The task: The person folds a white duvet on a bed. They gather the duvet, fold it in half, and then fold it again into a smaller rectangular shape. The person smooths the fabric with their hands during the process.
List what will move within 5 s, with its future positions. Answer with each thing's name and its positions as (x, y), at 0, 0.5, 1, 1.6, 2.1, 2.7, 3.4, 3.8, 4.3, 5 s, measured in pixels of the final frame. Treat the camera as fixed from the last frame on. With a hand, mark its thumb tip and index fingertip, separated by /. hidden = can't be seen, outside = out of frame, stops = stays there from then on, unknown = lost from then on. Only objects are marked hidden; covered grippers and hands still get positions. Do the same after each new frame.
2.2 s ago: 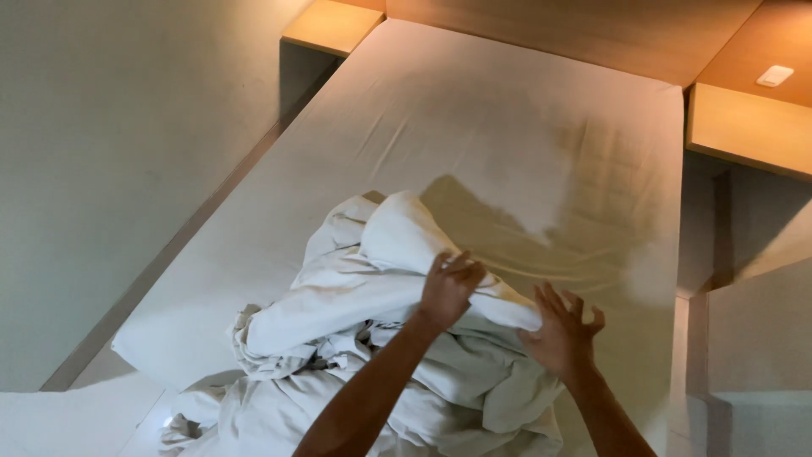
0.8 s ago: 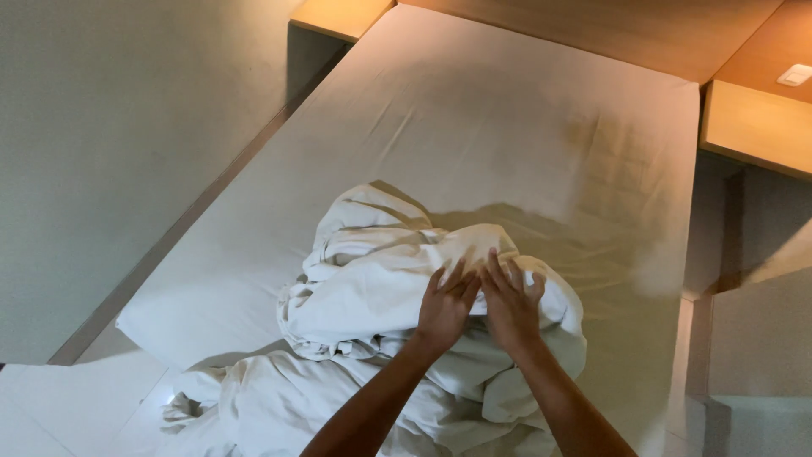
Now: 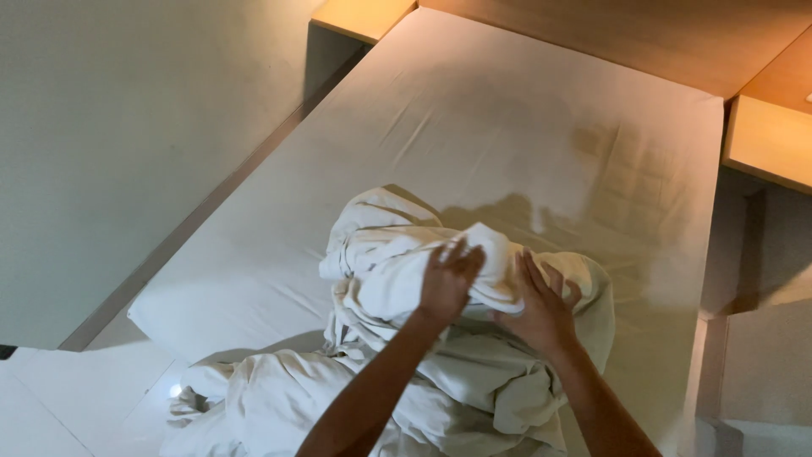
white duvet: (419, 336) (415, 319) (423, 323) (418, 322) (414, 337) (409, 395) (397, 423) (402, 426) (399, 403) (407, 404)
left hand: (461, 282)/(481, 252) (472, 294)/(480, 245) (500, 286)/(524, 251) (486, 286)/(509, 247) (534, 333)/(564, 287) (573, 433)/(599, 383) outside outside/(550, 393) (504, 441)/(529, 421) (489, 446)/(519, 399)
right hand: (497, 319)/(519, 253) (568, 296)/(559, 247) (528, 301)/(538, 233) (563, 302)/(562, 246) (612, 351)/(611, 305) outside/(655, 404) outside/(576, 445) outside outside outside/(550, 455)

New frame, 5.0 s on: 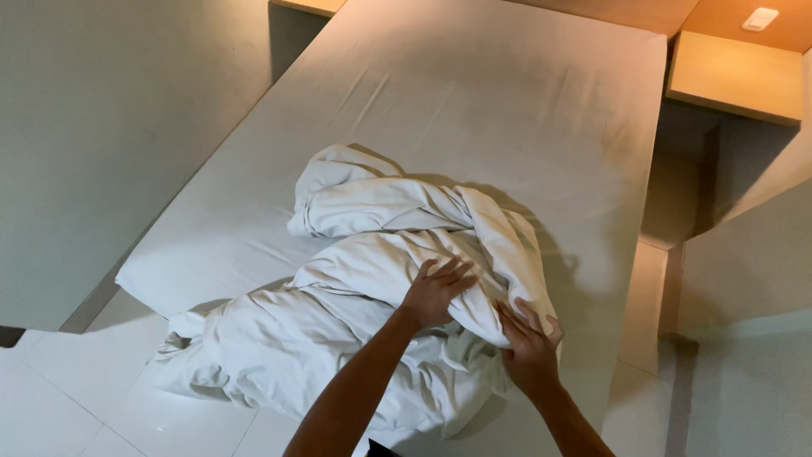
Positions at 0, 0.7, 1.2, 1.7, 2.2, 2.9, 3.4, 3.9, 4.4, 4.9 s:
white duvet: (381, 286) (370, 282) (366, 309) (365, 319) (360, 328) (379, 324) (390, 330) (399, 332) (403, 348) (405, 334)
left hand: (452, 318)/(474, 275) (437, 332)/(453, 304) (417, 344)/(435, 300) (415, 362)/(429, 337) (449, 412)/(463, 382) (435, 399)/(448, 367) (457, 407)/(473, 353) (440, 398)/(448, 380) outside/(514, 409) outside/(471, 429)
right hand: (510, 341)/(497, 308) (468, 344)/(463, 300) (501, 407)/(486, 355) (538, 424)/(547, 371) (484, 428)/(473, 376) outside/(541, 400) (545, 422)/(526, 375) outside/(532, 387) outside/(564, 416) outside/(586, 412)

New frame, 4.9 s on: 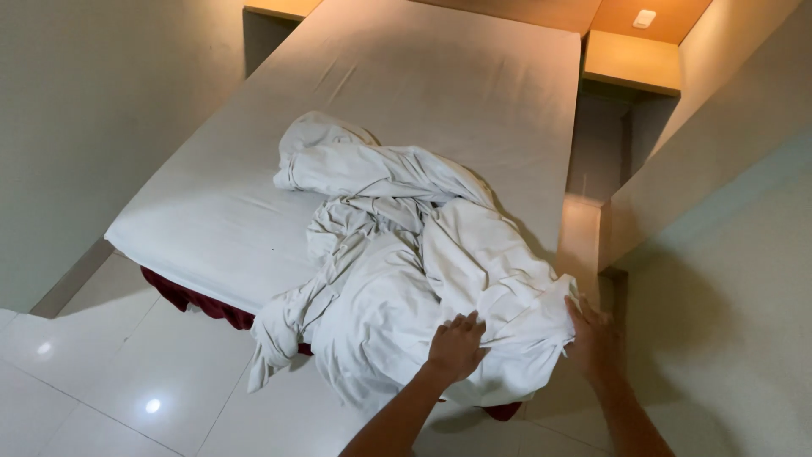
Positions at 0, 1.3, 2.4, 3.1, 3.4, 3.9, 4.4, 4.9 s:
white duvet: (419, 260) (477, 217) stops
left hand: (485, 351)/(480, 326) (198, 341)/(200, 316) (224, 194)/(223, 173) (190, 130)/(194, 114) (197, 116)/(202, 99) (204, 75)/(210, 60) (210, 67)/(220, 55) (228, 60)/(239, 48)
right hand: (567, 340)/(567, 296) (402, 322)/(426, 282) (372, 202)/(387, 174) (333, 161)/(351, 140) (329, 155)/(348, 136) (323, 138)/(341, 121) (305, 144)/(324, 132) (278, 135)/(296, 126)

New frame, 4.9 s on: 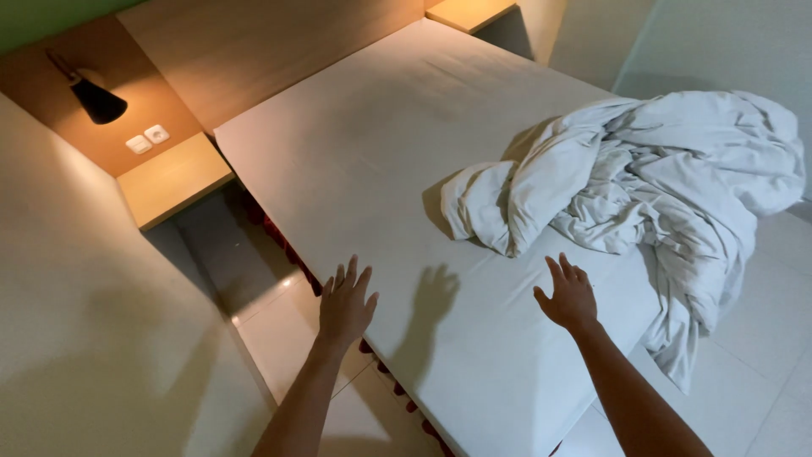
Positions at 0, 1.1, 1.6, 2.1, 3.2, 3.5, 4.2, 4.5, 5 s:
white duvet: (647, 178) (647, 178) (647, 178) (647, 178) (618, 164) (635, 153) (625, 157) (621, 152) (629, 159)
left hand: (375, 295)/(367, 267) (410, 203)/(411, 182) (437, 199)/(445, 180) (460, 203)/(472, 184) (496, 188)/(518, 166) (497, 175)/(518, 166) (486, 180)/(502, 174) (492, 171)/(511, 166) (491, 138)/(510, 135)
right hand: (536, 291)/(550, 257) (521, 242)/(539, 219) (522, 250)/(546, 234) (514, 235)/(539, 221) (506, 196)/(515, 187) (497, 191)/(502, 182) (486, 192)/(497, 179) (491, 184)/(506, 172) (499, 201)/(527, 185)

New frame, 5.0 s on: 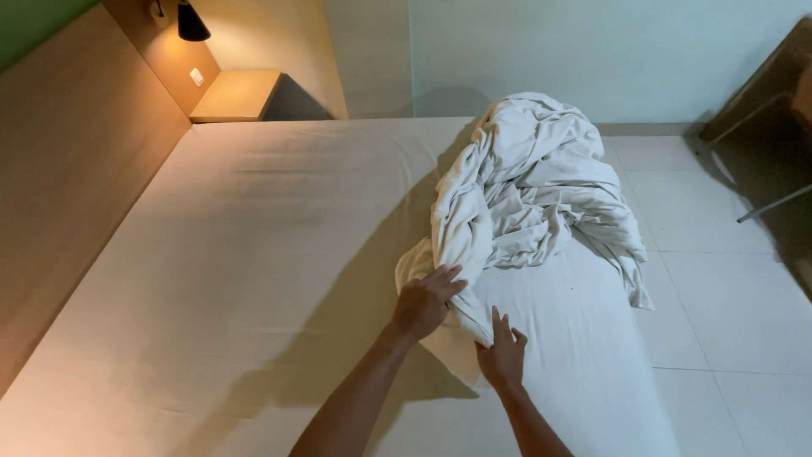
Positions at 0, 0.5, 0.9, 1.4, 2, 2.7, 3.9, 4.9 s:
white duvet: (520, 203) (509, 187) (502, 184) (478, 184) (464, 187) (476, 184) (467, 182) (460, 176)
left hand: (443, 296)/(464, 282) (395, 297)/(389, 260) (394, 300)/(407, 288) (356, 295)/(376, 280) (345, 325)/(348, 277) (329, 297)/(349, 277) (310, 286)/(321, 267) (291, 306)/(298, 269)
right hand: (477, 340)/(495, 306) (464, 326)/(456, 293) (412, 320)/(409, 287) (394, 331)/(426, 296) (364, 334)/(351, 289) (356, 342)/(393, 299) (315, 343)/(362, 274) (352, 298)/(359, 258)

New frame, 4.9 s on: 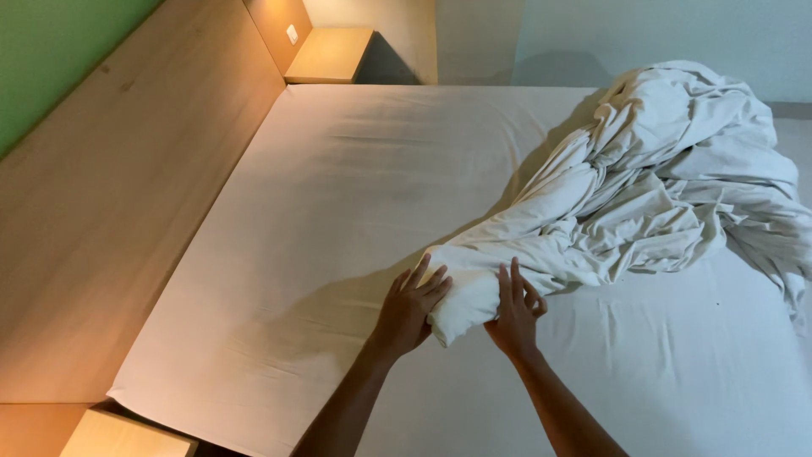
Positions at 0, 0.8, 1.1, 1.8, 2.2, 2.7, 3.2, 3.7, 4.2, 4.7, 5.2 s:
white duvet: (641, 184) (583, 201) (558, 201) (545, 212) (557, 222) (568, 223) (550, 224) (560, 226) (539, 221) (553, 244) (550, 246)
left hand: (438, 316)/(450, 278) (355, 294)/(362, 257) (360, 340)/(354, 250) (350, 304)/(365, 271) (319, 323)/(341, 286) (351, 323)/(328, 262) (384, 306)/(393, 275) (339, 311)/(359, 279) (304, 266)/(307, 231) (406, 306)/(409, 248) (377, 310)/(395, 293)
right hand: (486, 307)/(503, 267) (480, 314)/(458, 258) (387, 311)/(369, 263) (410, 299)/(416, 264) (474, 320)/(487, 275) (452, 322)/(447, 272) (430, 314)/(418, 269) (526, 322)/(524, 274) (466, 298)/(451, 248) (420, 312)/(408, 267) (486, 325)/(489, 279)

